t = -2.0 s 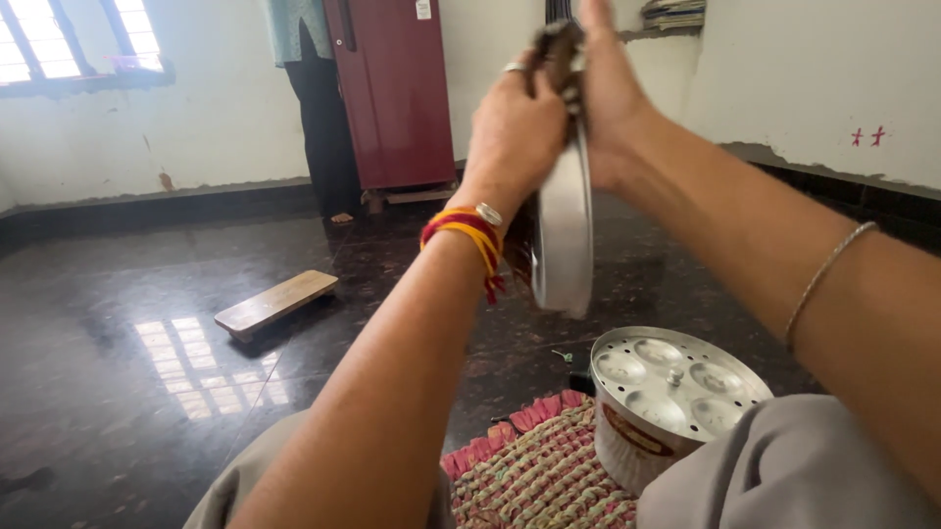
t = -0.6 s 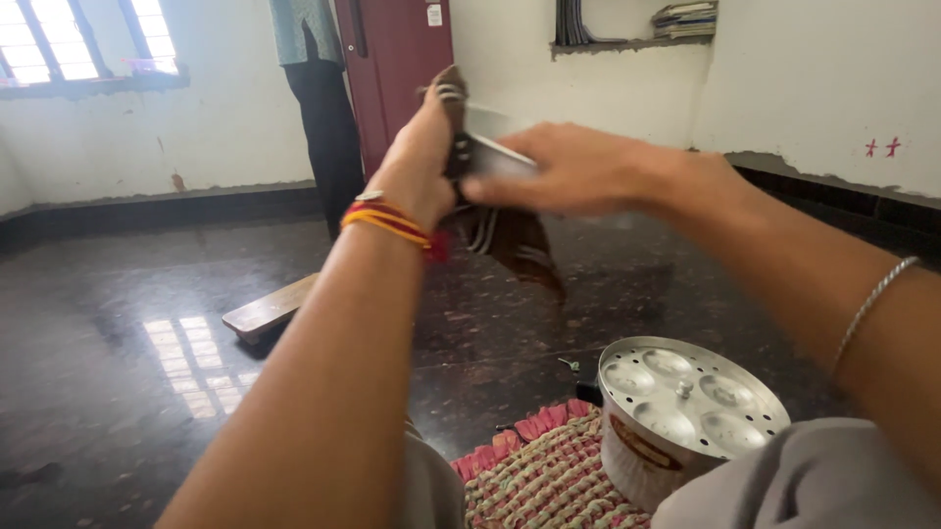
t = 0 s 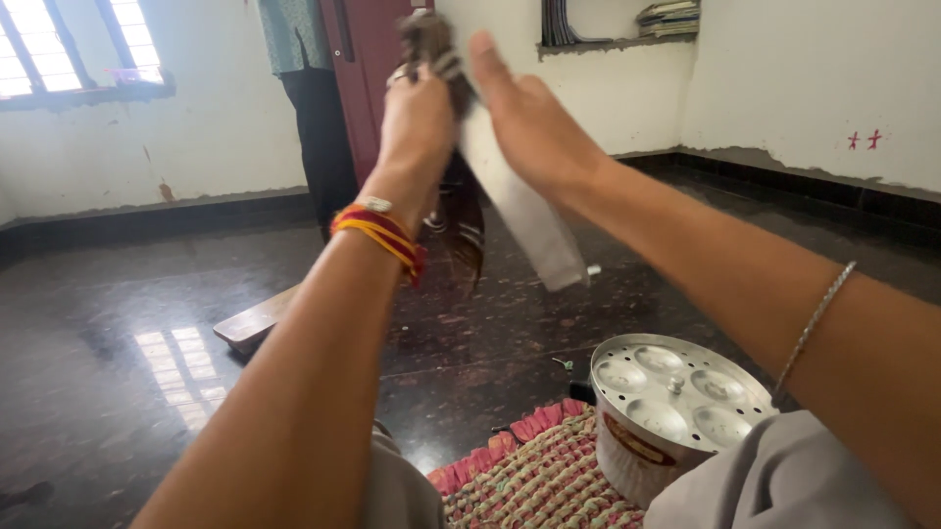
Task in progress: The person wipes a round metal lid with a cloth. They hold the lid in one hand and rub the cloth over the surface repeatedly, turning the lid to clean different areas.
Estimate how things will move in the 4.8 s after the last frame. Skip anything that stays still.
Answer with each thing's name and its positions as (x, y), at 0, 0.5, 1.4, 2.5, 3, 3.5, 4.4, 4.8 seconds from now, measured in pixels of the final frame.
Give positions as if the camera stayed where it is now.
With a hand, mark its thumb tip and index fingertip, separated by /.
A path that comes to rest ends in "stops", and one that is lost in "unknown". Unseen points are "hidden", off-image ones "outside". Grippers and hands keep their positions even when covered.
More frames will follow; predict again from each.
round metal lid: (515, 191) (562, 208) (542, 200) (537, 303) (459, 255) (533, 218) (518, 222) (553, 249)
brown striped cloth: (448, 140) (573, 88) (519, 82) (470, 96) (472, 145) (517, 202) (464, 103) (562, 94)
left hand: (427, 64)/(441, 72) (559, 111)/(546, 52) (514, 86)/(507, 44) (375, 8)/outside (433, 100)/(435, 84) (515, 90)/(544, 171) (452, 74)/(453, 90) (576, 118)/(547, 106)
right hand: (484, 44)/(479, 75) (622, 5)/(544, 63) (558, 38)/(501, 79) (521, 185)/(504, 189) (491, 103)/(461, 95) (547, 84)/(529, 88) (493, 76)/(471, 119) (576, 83)/(551, 85)

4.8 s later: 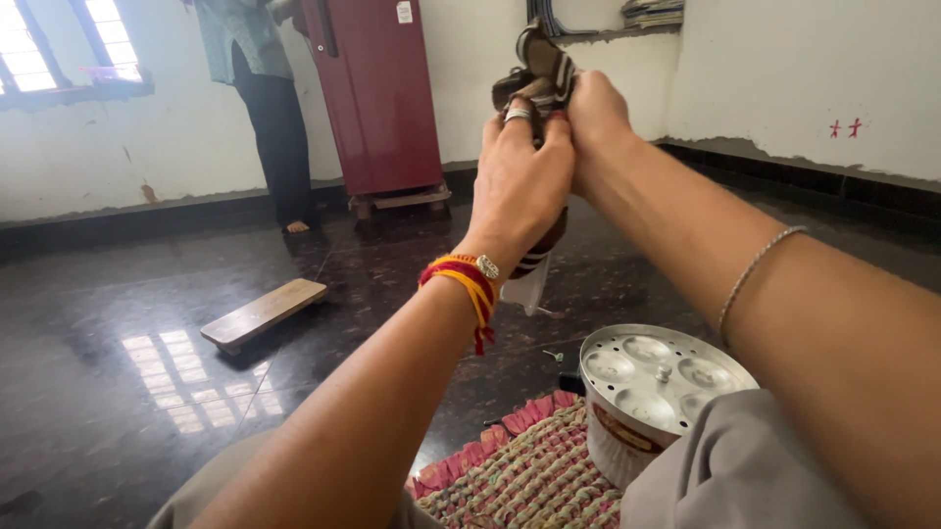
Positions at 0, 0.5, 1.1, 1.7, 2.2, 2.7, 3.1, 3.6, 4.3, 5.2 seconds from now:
round metal lid: (537, 242) (519, 207) (537, 200) (521, 199) (510, 182) (547, 241) (528, 211) (485, 205) (543, 222) (554, 218)
brown striped cloth: (541, 88) (453, 144) (527, 126) (488, 133) (473, 123) (558, 110) (467, 153) (398, 150) (468, 155) (469, 211)
left hand: (555, 112)/(526, 101) (397, 73)/(427, 91) (513, 39)/(528, 85) (458, 63)/(474, 74) (444, 33)/(481, 56) (555, 85)/(541, 73) (423, 72)/(444, 77) (361, 84)/(391, 90) (421, 78)/(440, 81) (441, 110)/(448, 113)
right hand: (555, 77)/(530, 79) (427, 66)/(403, 122) (543, 20)/(500, 48) outside/(430, 74) (470, 10)/(427, 48) (616, 24)/(541, 53) (420, 55)/(410, 130) (405, 155)/(389, 142) (443, 54)/(463, 108) (464, 121)/(474, 118)

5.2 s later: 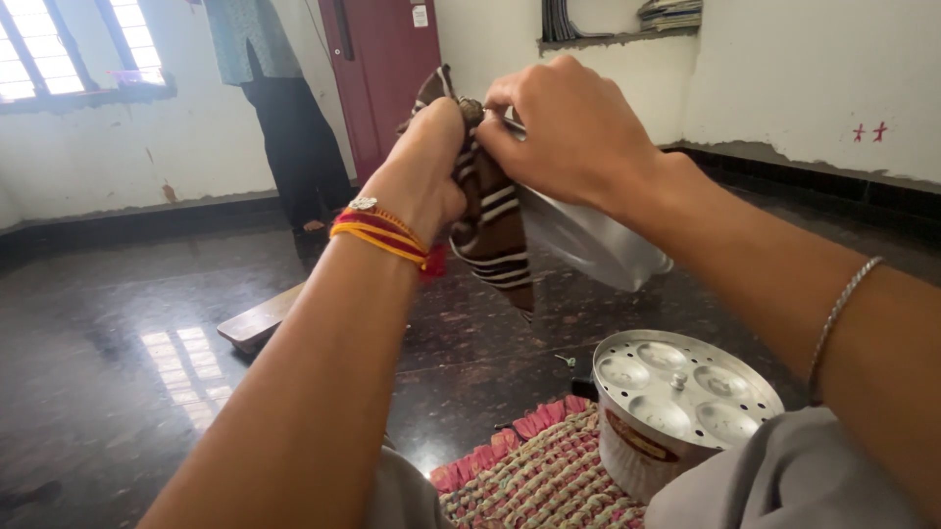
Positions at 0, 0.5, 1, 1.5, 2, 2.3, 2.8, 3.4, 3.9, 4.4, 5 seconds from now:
round metal lid: (576, 220) (447, 176) (461, 136) (623, 123) (522, 138) (504, 157) (538, 151) (588, 152) (590, 131) (415, 138) (490, 97)
brown striped cloth: (488, 213) (437, 232) (470, 210) (527, 207) (469, 212) (494, 223) (468, 218) (490, 220) (464, 218) (409, 202) (495, 176)
left hand: (461, 110)/(468, 113) (382, 138)/(391, 153) (420, 88)/(437, 99) (451, 67)/(489, 72) (403, 135)/(420, 138) (442, 124)/(458, 127) (404, 133)/(419, 129) (431, 116)/(453, 115) (389, 119)/(419, 117) (295, 117)/(331, 105) (434, 69)/(496, 69)
right hand: (486, 120)/(497, 117) (428, 198)/(436, 171) (440, 136)/(450, 120) (396, 44)/(491, 115) (435, 77)/(508, 125) (462, 96)/(515, 133) (438, 125)/(506, 153) (438, 102)/(500, 140) (418, 140)/(479, 164) (387, 119)/(482, 138) outside/(510, 54)

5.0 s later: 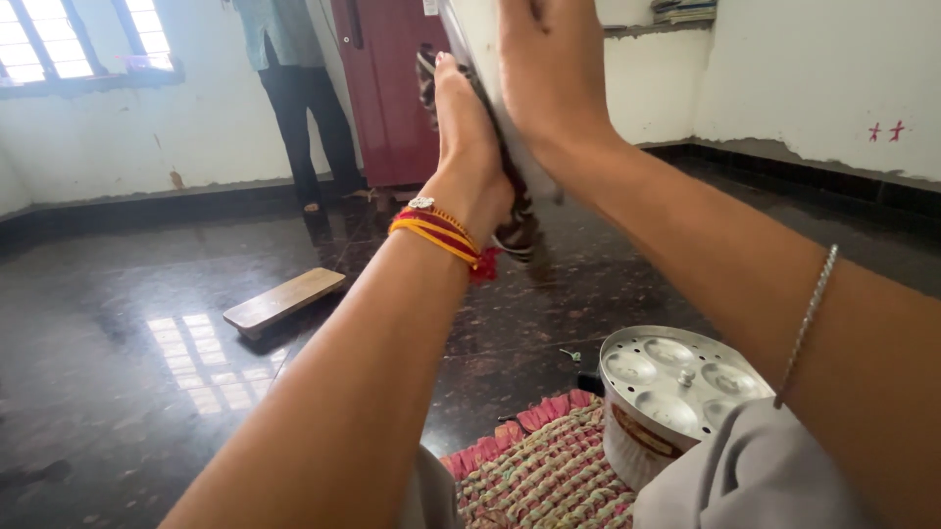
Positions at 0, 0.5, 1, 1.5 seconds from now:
round metal lid: (497, 88) (485, 139) (525, 101) (522, 208)
brown striped cloth: (500, 169) (496, 209) (458, 80) (518, 40)
left hand: (440, 59)/(503, 61) (379, 74)/(438, 28) (463, 16)/(498, 58) (510, 22)/(517, 45)
right hand: outside/(518, 45) (436, 16)/(486, 111) outside/(538, 27) (551, 4)/(498, 41)

